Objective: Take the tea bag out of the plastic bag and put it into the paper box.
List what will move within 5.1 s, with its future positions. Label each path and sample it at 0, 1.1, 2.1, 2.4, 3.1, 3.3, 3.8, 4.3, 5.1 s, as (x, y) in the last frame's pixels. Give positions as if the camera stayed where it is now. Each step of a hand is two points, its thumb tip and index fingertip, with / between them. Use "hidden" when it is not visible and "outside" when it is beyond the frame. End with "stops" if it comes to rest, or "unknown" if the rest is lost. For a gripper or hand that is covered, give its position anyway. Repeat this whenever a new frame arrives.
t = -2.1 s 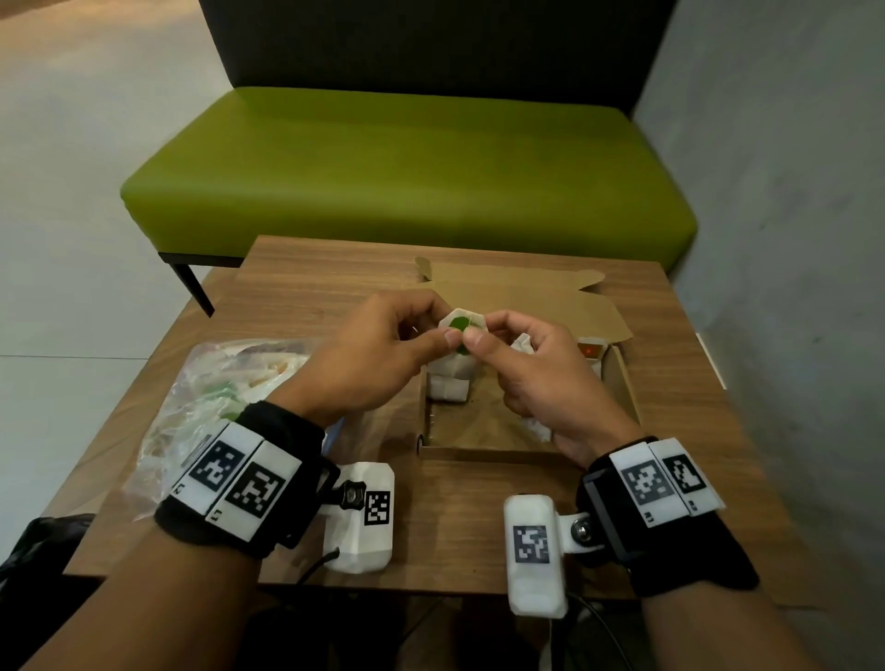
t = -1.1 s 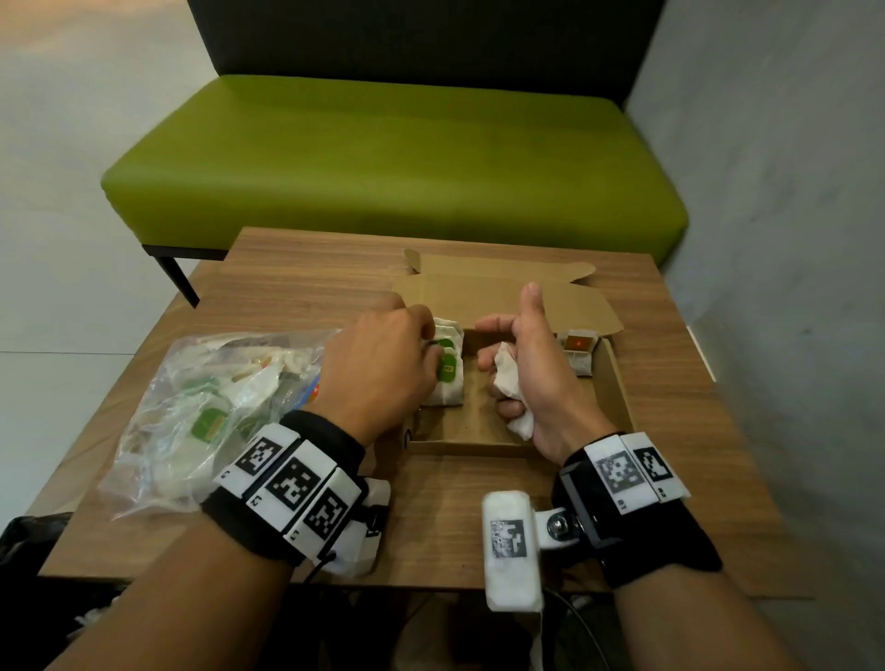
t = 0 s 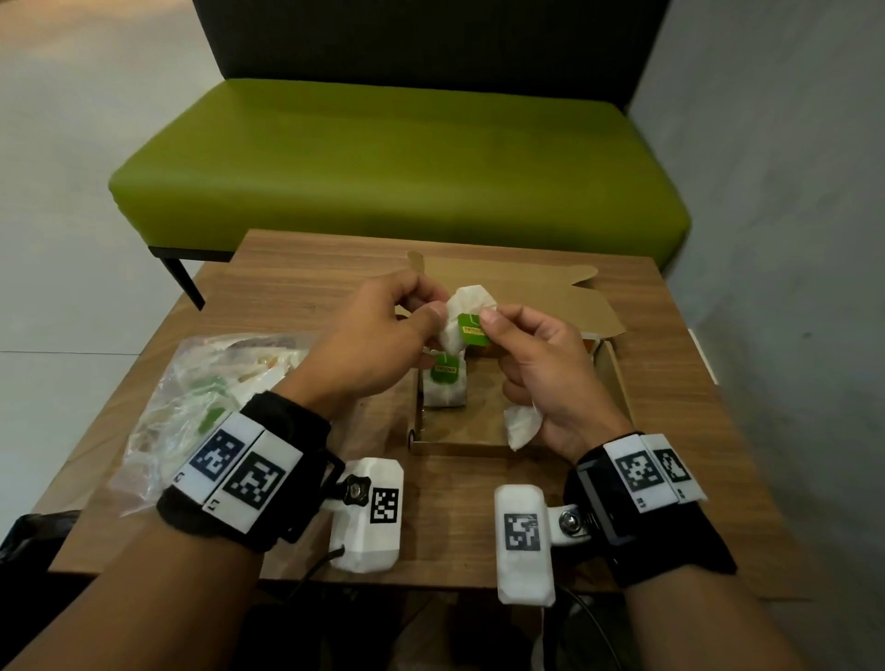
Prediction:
white tea bag with green tag: (466, 315) (460, 318) (451, 321) (457, 354) (450, 345) (456, 332) (449, 389) (445, 395) (439, 403)
white tea bag with green tag: (521, 425) (527, 419) (523, 438) (527, 426) (523, 419) (522, 421) (533, 435) (514, 418) (464, 361)
left hand: (448, 300)/(455, 302) (455, 291)/(465, 296) (457, 276)/(458, 300) (473, 315)/(463, 328) (446, 297)/(453, 316) (457, 314)/(457, 308) (457, 379)/(454, 370) (521, 385)/(492, 369) (456, 359)/(444, 362)
right hand: (484, 314)/(478, 321) (477, 311)/(475, 304) (465, 314)/(459, 354) (499, 287)/(488, 326) (461, 314)/(477, 316) (462, 304)/(479, 319) (506, 299)/(481, 343) (557, 276)/(490, 299) (458, 374)/(449, 358)

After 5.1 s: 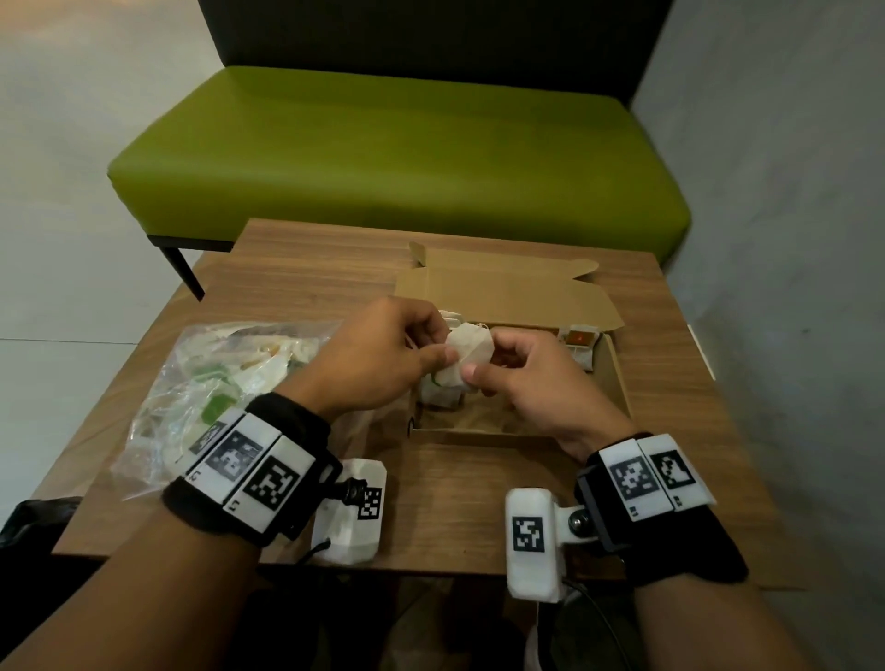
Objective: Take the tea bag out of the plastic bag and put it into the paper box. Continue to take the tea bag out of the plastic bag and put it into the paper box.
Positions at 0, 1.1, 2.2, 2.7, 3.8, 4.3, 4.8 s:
clear plastic zip bag of tea bags: (214, 392) (214, 392) (219, 409) (221, 396) (244, 372) (285, 346) (253, 337)
white tea bag with green tag: (466, 351) (439, 397) (440, 388) stops
bunch of white tea bags with green tags: hidden hidden hidden hidden (323, 342) (391, 289) (446, 308)
left hand: (457, 349)/(446, 352) (426, 364)/(417, 364) (185, 370)/(163, 393) (155, 414)/(184, 421) (177, 385)/(208, 372) (202, 368)/(224, 357) (409, 267)/(399, 260)
right hand: (460, 364)/(450, 348) (436, 422)/(463, 399) (267, 423)/(297, 434) (244, 424)/(221, 395) (295, 350)/(290, 350) (397, 281)/(390, 281) (440, 290)/(433, 284)

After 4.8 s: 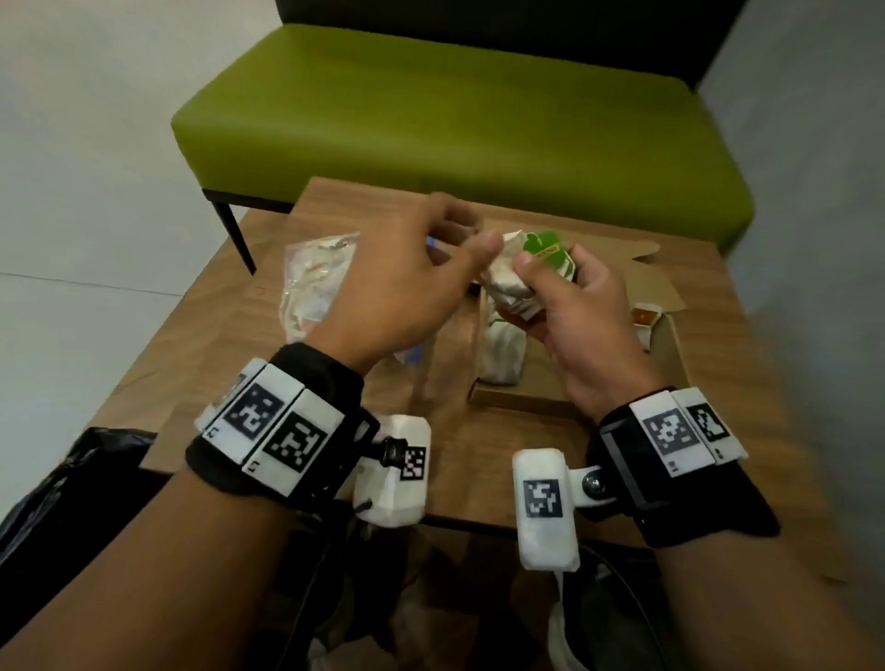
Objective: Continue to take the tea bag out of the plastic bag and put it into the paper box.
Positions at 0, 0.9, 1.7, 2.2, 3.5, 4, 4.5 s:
bunch of white tea bags with green tags: (523, 273) (604, 321) (625, 344) (555, 352) (543, 374) (544, 381) (592, 333)
white tea bag with green tag: hidden (549, 251) (467, 221) (533, 226) (508, 199) (512, 201) (535, 289)
left hand: (497, 227)/(482, 221) (526, 237)/(530, 243) (441, 192)/(460, 206) (516, 197)/(532, 215) (486, 166)/(507, 182) (493, 163)/(513, 178) (561, 270)/(545, 289)
right hand: (517, 255)/(510, 249) (595, 286)/(610, 266) (619, 266)/(622, 282) (517, 288)/(510, 268) (501, 298)/(487, 338) (492, 306)/(487, 347) (591, 241)/(570, 266)

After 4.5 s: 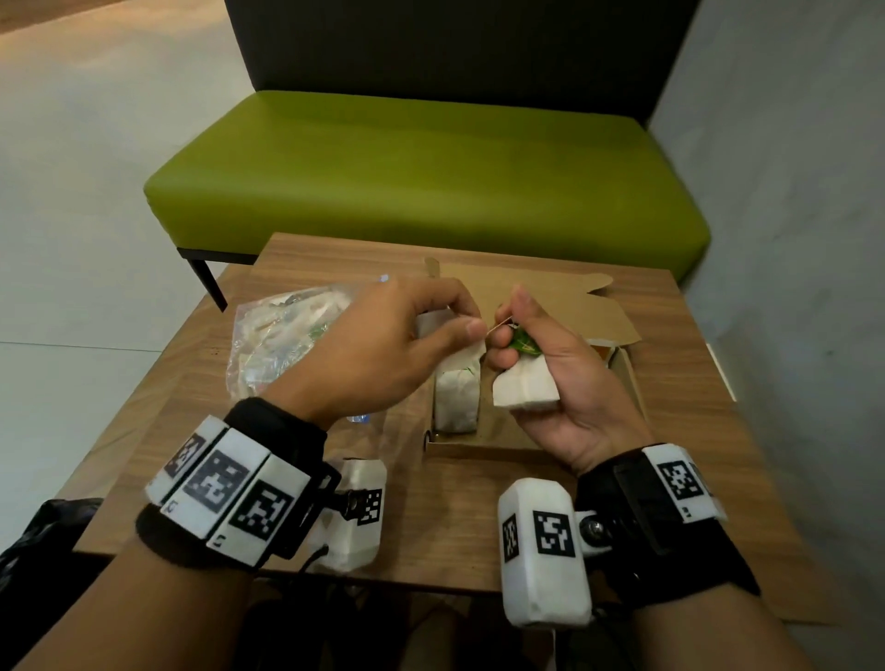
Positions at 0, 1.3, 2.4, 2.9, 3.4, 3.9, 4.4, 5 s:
bunch of white tea bags with green tags: (527, 379) (495, 391) (527, 399) (539, 376) (534, 383) (532, 374) (517, 369) (513, 370)
white tea bag with green tag: (456, 343) (446, 330) (457, 405) stops
white tea bag with green tag: hidden hidden hidden hidden (491, 362) (480, 325) (453, 310) (440, 299)
left hand: (489, 320)/(477, 339) (458, 320)/(469, 307) (444, 392)/(459, 384) (526, 381)/(500, 352) (498, 351)/(496, 361) (474, 321)/(481, 320) (446, 280)/(457, 285) (433, 265)/(450, 281)
right hand: (517, 289)/(501, 314) (457, 330)/(459, 334) (502, 344)/(502, 364) (525, 307)/(513, 332) (543, 294)/(512, 338) (482, 331)/(479, 330) (469, 345)/(464, 353) (470, 340)/(465, 371)

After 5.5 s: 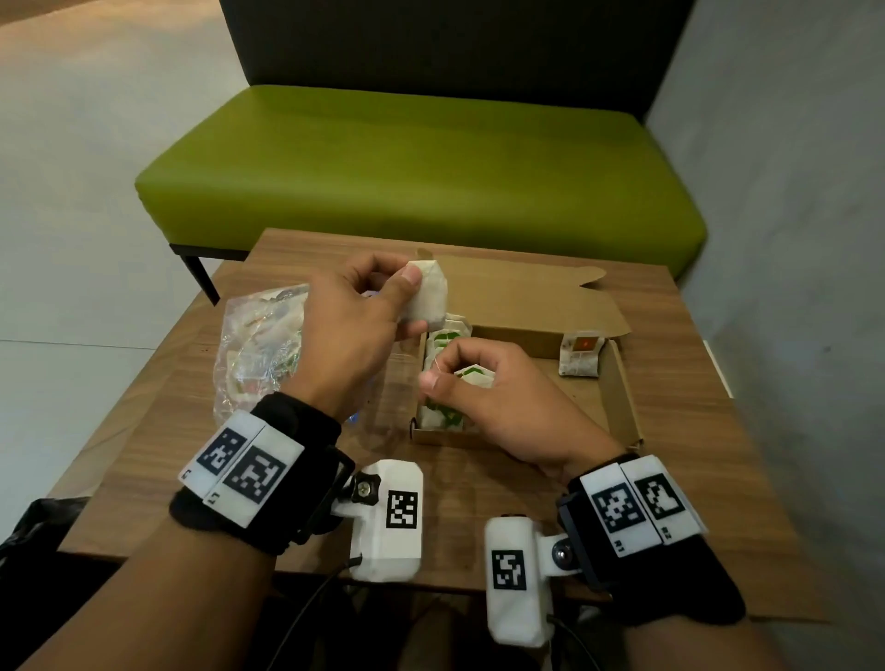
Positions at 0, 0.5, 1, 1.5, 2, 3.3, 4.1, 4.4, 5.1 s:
bunch of white tea bags with green tags: (474, 379) (502, 351) (538, 333) (532, 354) (525, 358) (477, 417) (518, 392) (520, 406) (534, 382)
white tea bag with green tag: (426, 293) (459, 324) (466, 357) (464, 344) (464, 318) (446, 385) (445, 398) stops
left hand: (414, 269)/(419, 276) (450, 304)/(458, 314) (467, 339)/(468, 337) (465, 331)/(460, 334) (468, 302)/(450, 307) (439, 367)/(438, 362) (484, 356)/(473, 334) (519, 379)/(516, 372) (467, 314)/(467, 302)
right hand: (417, 370)/(435, 394) (449, 347)/(439, 343) (484, 311)/(482, 310) (485, 320)/(481, 318) (472, 319)/(481, 326) (416, 437)/(433, 432) (541, 291)/(472, 346) (513, 291)/(446, 346) (505, 316)/(496, 332)

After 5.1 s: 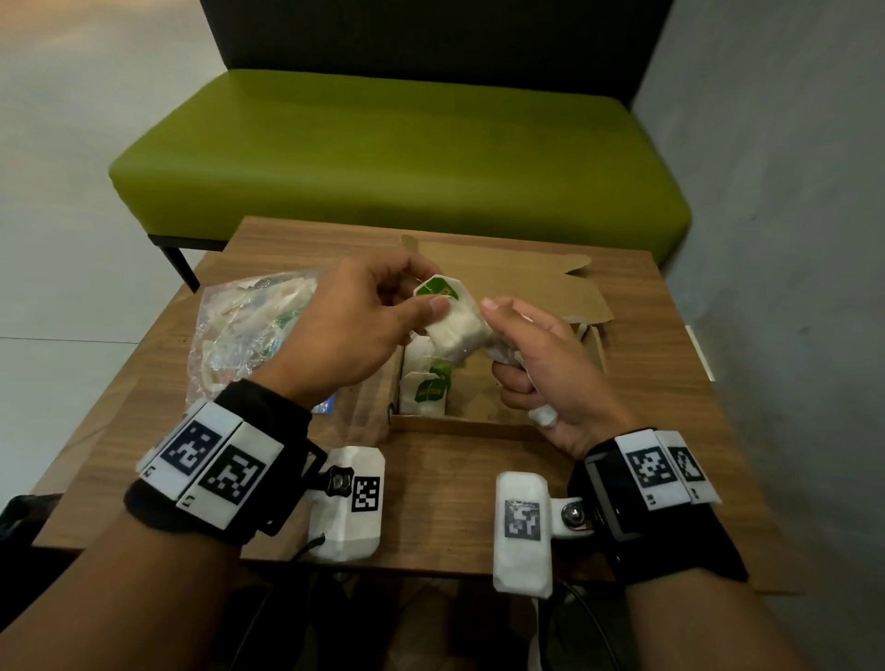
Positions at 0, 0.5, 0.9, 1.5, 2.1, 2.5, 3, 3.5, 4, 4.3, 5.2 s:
bunch of white tea bags with green tags: (514, 367) (525, 327) (539, 352) (504, 354) (482, 357) (490, 344) (507, 334) (513, 337) (529, 322) (531, 325) (529, 318)
white tea bag with green tag: (458, 328) (465, 330) (443, 332) (455, 309) (423, 262) (446, 300) (441, 314) (428, 316) (437, 327) stops
left hand: (446, 299)/(446, 287) (448, 308)/(455, 282) (428, 297)/(450, 305) (458, 294)/(456, 253) (417, 259)/(422, 257) (450, 309)/(449, 310) (467, 339)/(464, 318) (418, 321)/(435, 295) (448, 307)/(429, 349) (451, 314)/(447, 337) (451, 314)/(454, 336)
right hand: (485, 300)/(476, 317) (514, 290)/(518, 301) (529, 319)/(509, 300) (455, 319)/(447, 337) (432, 335)/(426, 356) (434, 327)/(431, 342) (456, 314)/(451, 341) (459, 327)/(465, 346) (478, 292)/(480, 317) (488, 292)/(485, 317) (484, 278)/(485, 307)

